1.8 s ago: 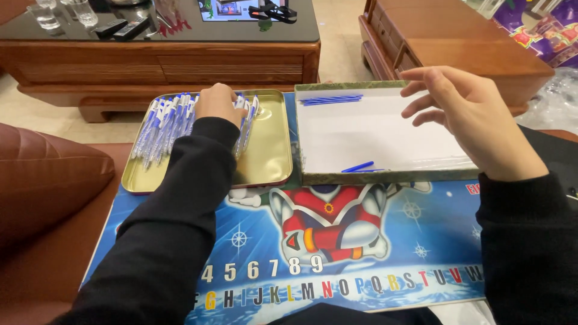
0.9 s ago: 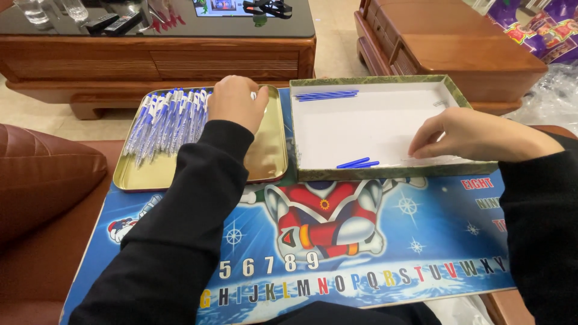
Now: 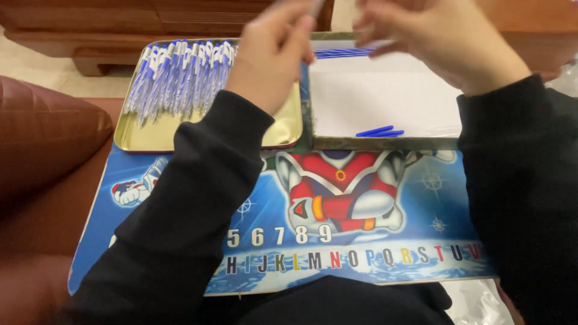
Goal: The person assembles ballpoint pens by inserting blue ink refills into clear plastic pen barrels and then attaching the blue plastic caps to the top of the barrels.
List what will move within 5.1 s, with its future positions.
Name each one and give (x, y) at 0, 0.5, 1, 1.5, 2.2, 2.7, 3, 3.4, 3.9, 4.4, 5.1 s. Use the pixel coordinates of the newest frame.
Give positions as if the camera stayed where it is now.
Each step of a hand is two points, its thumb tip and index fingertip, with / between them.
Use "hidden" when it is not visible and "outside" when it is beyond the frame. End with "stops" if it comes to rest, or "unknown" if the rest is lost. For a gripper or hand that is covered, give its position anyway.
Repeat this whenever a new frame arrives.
clear pen barrel with white clip: (315, 7) (282, 7) (281, 10) outside (340, 81) (333, 79) (333, 73) (337, 71) (326, 51) (303, 17) (289, 17)
left hand: (310, 23)/(314, 5) outside/(264, 10) outside (301, 8)/outside (359, 82)/(361, 63) (358, 73)/(358, 62) (354, 69)/(353, 59) (351, 72)/(357, 46) (326, 63)/(324, 42) (302, 42)/(290, 27) (288, 34)/(276, 27)
right hand: (368, 17)/(357, 13) (337, 101)/(334, 98) (316, 129)/(319, 123) (340, 117)/(335, 104) (374, 65)/(365, 56) (369, 56)/(366, 48) (367, 59)/(365, 49) (365, 56)/(360, 46) (367, 25)/(358, 17) (350, 43)/(353, 46) (352, 61)/(354, 56)

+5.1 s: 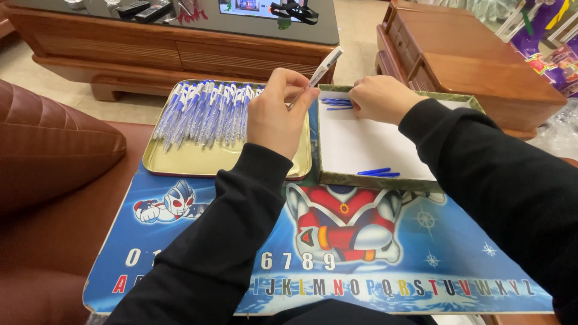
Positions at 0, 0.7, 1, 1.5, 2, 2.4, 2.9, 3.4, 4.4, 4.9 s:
clear pen barrel with white clip: (316, 77) (324, 93) (337, 99) (343, 101) (336, 99) (335, 100) (340, 102) (343, 105) (353, 119) (374, 150)
blue ink refill: hidden (418, 59) (463, 53) (421, 61) (332, 101) (331, 102) (334, 105) (337, 107) hidden hidden
blue plastic pen cap: (375, 171) (375, 171) (375, 171) (375, 171) (373, 172) (376, 158) (399, 86) (399, 87) (401, 108) (399, 147)
left hand: (314, 89)/(305, 83) (312, 108)/(320, 97) (325, 111)/(333, 97) (331, 112)/(339, 99) (328, 110)/(332, 93) (328, 111)/(332, 95) (329, 113)/(339, 101) (331, 113)/(340, 103) (331, 125)/(346, 116) (355, 147)/(363, 146)
right hand: (358, 111)/(359, 108) (414, 70)/(417, 56) (458, 55)/(468, 53) (407, 70)/(411, 68) (375, 169)/(371, 165) (383, 159)/(383, 154) (413, 88)/(409, 88) (408, 88)/(407, 85) (411, 103)/(412, 106) (408, 157)/(400, 136)

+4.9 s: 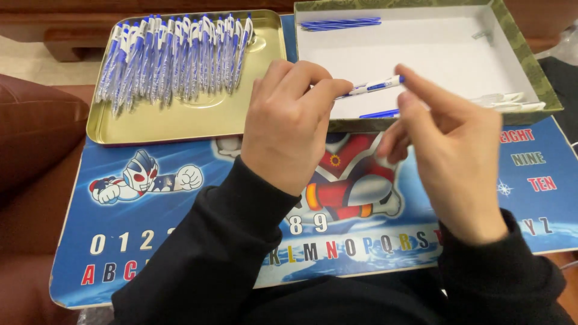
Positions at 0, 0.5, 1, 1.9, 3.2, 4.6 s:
clear pen barrel with white clip: (357, 90) (337, 69) (334, 55) (346, 38) (243, 24) (278, 50)
blue plastic pen cap: (394, 81) (376, 48) (375, 29) (406, 4) hidden hidden
left hand: (332, 89)/(342, 86) (314, 88)/(323, 67) (307, 76)/(321, 50) (322, 60)/(335, 32) (261, 21)/(236, 29) (213, 31)/(223, 30)
right hand: (403, 96)/(393, 66) (405, 89)/(406, 31) (376, 87)/(380, 16) (432, 58)/outside (530, 24)/outside (493, 79)/(489, 85)

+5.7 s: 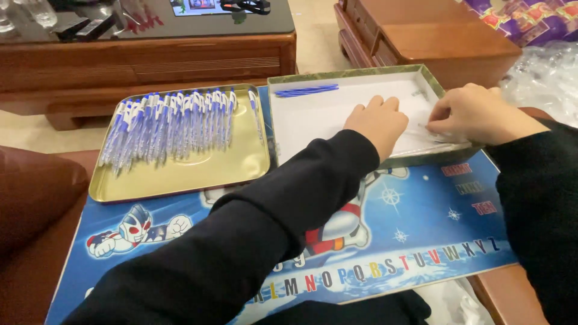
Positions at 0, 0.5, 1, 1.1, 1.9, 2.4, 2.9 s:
clear pen barrel with white clip: (423, 134) (367, 117) (302, 99) (304, 101) (297, 97) (253, 104) (251, 96)
left hand: (386, 128)/(395, 133) (347, 116)/(357, 124) (270, 119)/(270, 113) (274, 120)/(273, 114) (269, 114)/(268, 108) (258, 105)/(250, 102) (253, 104)/(246, 97)
right hand: (431, 123)/(434, 132) (427, 130)/(432, 137) (380, 77)/(375, 85) (364, 72)/(356, 75) (339, 74)/(331, 73) (304, 154)/(305, 152) (275, 156)/(276, 143)

